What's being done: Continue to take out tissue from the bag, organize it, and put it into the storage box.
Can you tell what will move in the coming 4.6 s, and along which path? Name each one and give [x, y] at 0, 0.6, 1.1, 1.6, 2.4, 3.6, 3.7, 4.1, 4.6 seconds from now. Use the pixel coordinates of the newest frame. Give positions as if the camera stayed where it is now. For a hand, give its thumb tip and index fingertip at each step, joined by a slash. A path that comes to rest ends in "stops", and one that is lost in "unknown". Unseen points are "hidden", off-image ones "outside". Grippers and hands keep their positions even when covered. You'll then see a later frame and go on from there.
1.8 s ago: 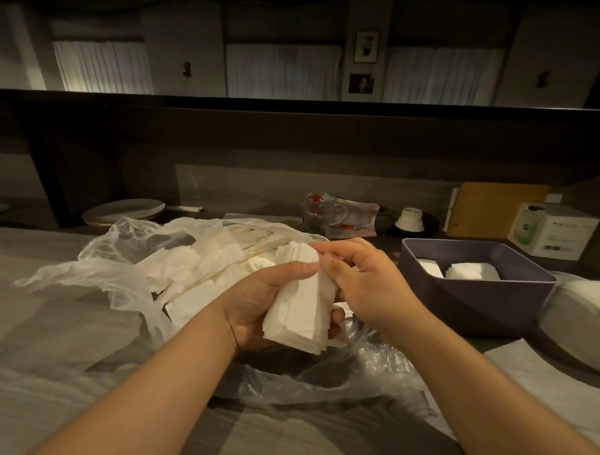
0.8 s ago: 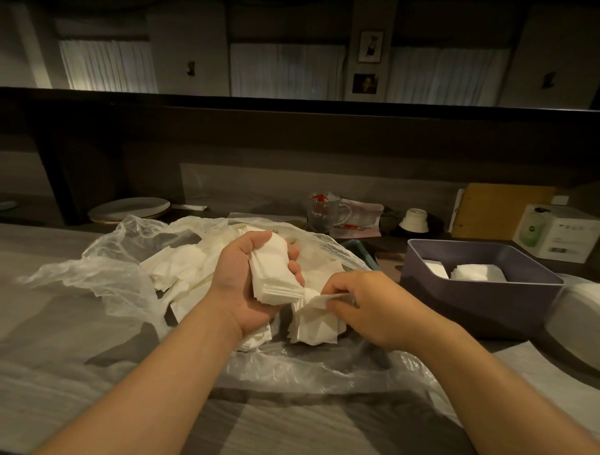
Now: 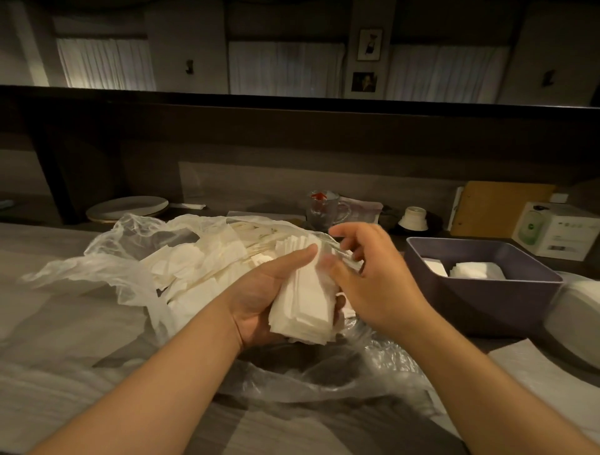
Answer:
stack of folded white tissues: [305, 291] [275, 266] [273, 267] [268, 263] [270, 262] [304, 286] [303, 277] [368, 304] [514, 344]
single white tissue: hidden [314, 321] [310, 309] [315, 297] [341, 288] [308, 288] hidden hidden hidden
left hand: [325, 248]/[342, 265] [277, 233]/[299, 239] [276, 234]/[299, 241] [266, 230]/[292, 238] [270, 223]/[294, 231] [332, 262]/[347, 260] [326, 264]/[338, 258] [386, 300]/[390, 269] [513, 357]/[500, 303]
right hand: [326, 253]/[328, 232] [318, 324]/[299, 306] [321, 310]/[298, 286] [322, 277]/[312, 282] [337, 271]/[339, 280] [312, 254]/[313, 251] [322, 242]/[331, 238] [365, 282]/[359, 266] [502, 366]/[492, 297]

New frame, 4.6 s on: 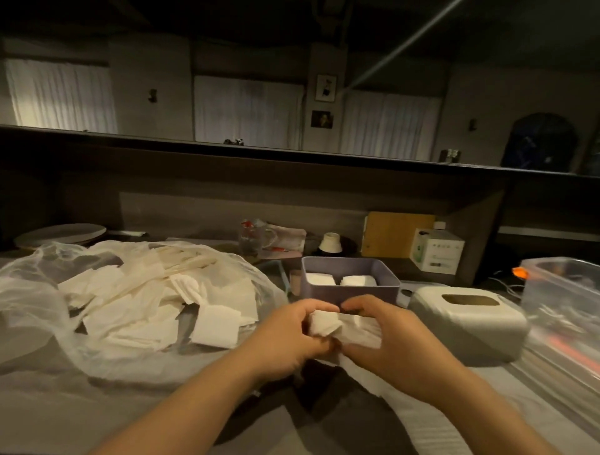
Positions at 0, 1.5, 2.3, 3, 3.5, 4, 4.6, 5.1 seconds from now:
stack of folded white tissues: [345, 332] [366, 333] [353, 231] [324, 272] [324, 274] stops
left hand: [343, 341]/[341, 303] [355, 341]/[351, 321] [283, 226]/[296, 226] [300, 235]/[301, 234] [307, 236]/[301, 234] [285, 226]/[290, 237] [168, 336]/[171, 343] [119, 322]/[137, 323]
right hand: [333, 348]/[336, 299] [367, 331]/[373, 310] [351, 222]/[355, 221] [319, 266]/[336, 267] [323, 273]/[337, 276] [292, 241]/[289, 242] [179, 303]/[171, 303] [132, 323]/[173, 342]

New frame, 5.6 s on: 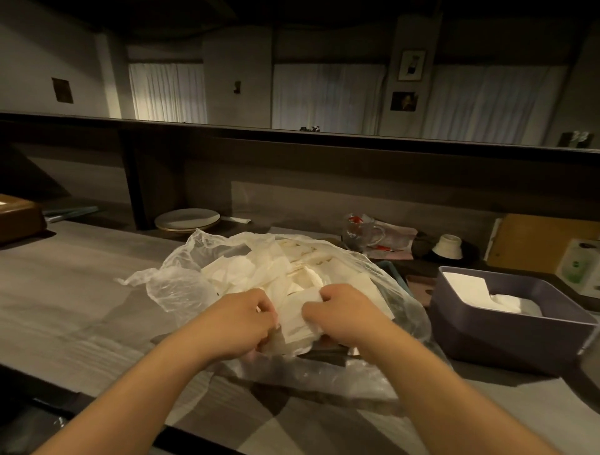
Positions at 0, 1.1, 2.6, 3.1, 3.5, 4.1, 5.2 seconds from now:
stack of folded white tissues: [294, 321] [337, 331] [336, 324] stops
left hand: [275, 311]/[279, 316] [325, 302]/[341, 297] [362, 310]/[373, 310] [358, 315]/[373, 314] [363, 317]/[374, 309] [363, 315]/[374, 312] [360, 312]/[376, 304]
right hand: [306, 307]/[316, 316] [364, 325]/[329, 312] [352, 282]/[347, 277] [349, 285]/[349, 273] [344, 287]/[345, 284] [351, 285]/[351, 282] [343, 291]/[346, 290]

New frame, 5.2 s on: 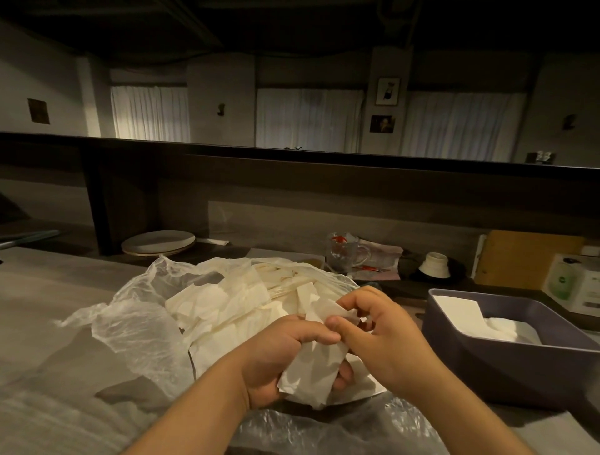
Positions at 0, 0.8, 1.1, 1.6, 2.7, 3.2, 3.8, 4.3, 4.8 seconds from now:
stack of folded white tissues: [316, 355] [323, 350] [324, 358] [305, 318] [279, 312] [281, 312] [303, 331] [312, 346] [311, 350]
single white tissue: hidden hidden hidden hidden [321, 366] [320, 361] [323, 361] [317, 349] hidden
left hand: [345, 342]/[362, 331] [345, 339]/[370, 340] [348, 349]/[368, 368] [306, 290]/[334, 293] [272, 274]/[300, 280] [276, 278]/[300, 283] [317, 289]/[348, 315] [335, 338]/[354, 340] [338, 336]/[363, 335]
right hand: [325, 317]/[329, 317] [334, 303]/[323, 302] [334, 304]/[324, 294] [340, 290]/[344, 290] [321, 358]/[309, 351] [319, 350]/[307, 348] [333, 312]/[325, 318] [331, 306]/[337, 300] [327, 311]/[327, 312]

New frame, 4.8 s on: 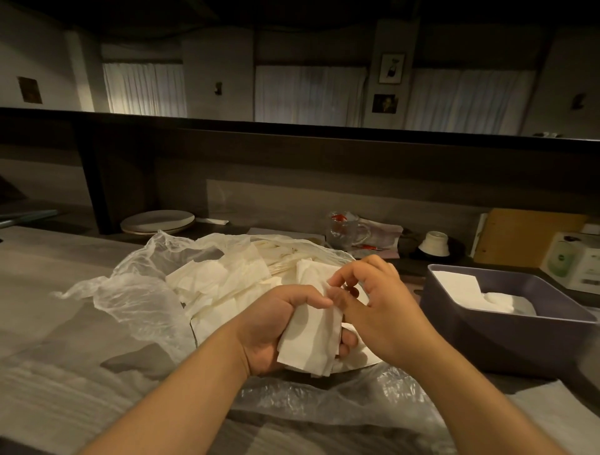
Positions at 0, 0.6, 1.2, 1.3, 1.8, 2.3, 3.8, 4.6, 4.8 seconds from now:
stack of folded white tissues: [310, 322] [312, 322] [312, 324] [313, 324] [311, 313] [298, 287] [274, 281] stops
left hand: [337, 309]/[363, 308] [337, 316]/[353, 317] [336, 319]/[354, 320] [338, 316]/[358, 314] [333, 297]/[354, 298] [317, 259]/[329, 265] [279, 256]/[304, 252] stops
right hand: [327, 286]/[327, 286] [320, 294]/[331, 289] [324, 287]/[328, 292] [328, 286]/[329, 294] [327, 280]/[334, 267] [278, 318]/[302, 294] [320, 340]/[309, 326] [308, 322]/[302, 317] [314, 316]/[308, 316]

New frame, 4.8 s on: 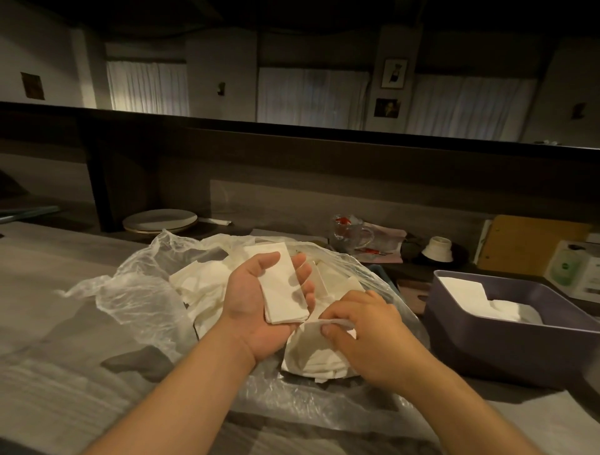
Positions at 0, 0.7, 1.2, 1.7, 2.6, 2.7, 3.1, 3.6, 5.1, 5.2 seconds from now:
stack of folded white tissues: [282, 283] [325, 319] [326, 325] [301, 295] [285, 289] [286, 287] [310, 307] [323, 321] [311, 303] [306, 300]
single white tissue: [319, 336] [334, 315] hidden hidden hidden hidden hidden hidden hidden hidden
single white tissue: hidden hidden hidden hidden [323, 339] [334, 320] [352, 321] [342, 325] hidden hidden
left hand: [288, 259]/[312, 256] [331, 261]/[375, 303] [360, 282]/[378, 314] [307, 259]/[336, 270] [290, 256]/[309, 259] [298, 259]/[312, 260] [327, 273]/[337, 278] [321, 255]/[360, 289] [313, 249]/[346, 278] [310, 251]/[335, 276]
right hand: [319, 318]/[312, 318] [349, 271]/[351, 265] [337, 276]/[337, 264] [363, 266]/[358, 252] [323, 322]/[319, 328] [335, 308]/[330, 316] [350, 285]/[343, 295] [342, 274]/[337, 278] [329, 282]/[346, 271] [317, 295]/[330, 281]

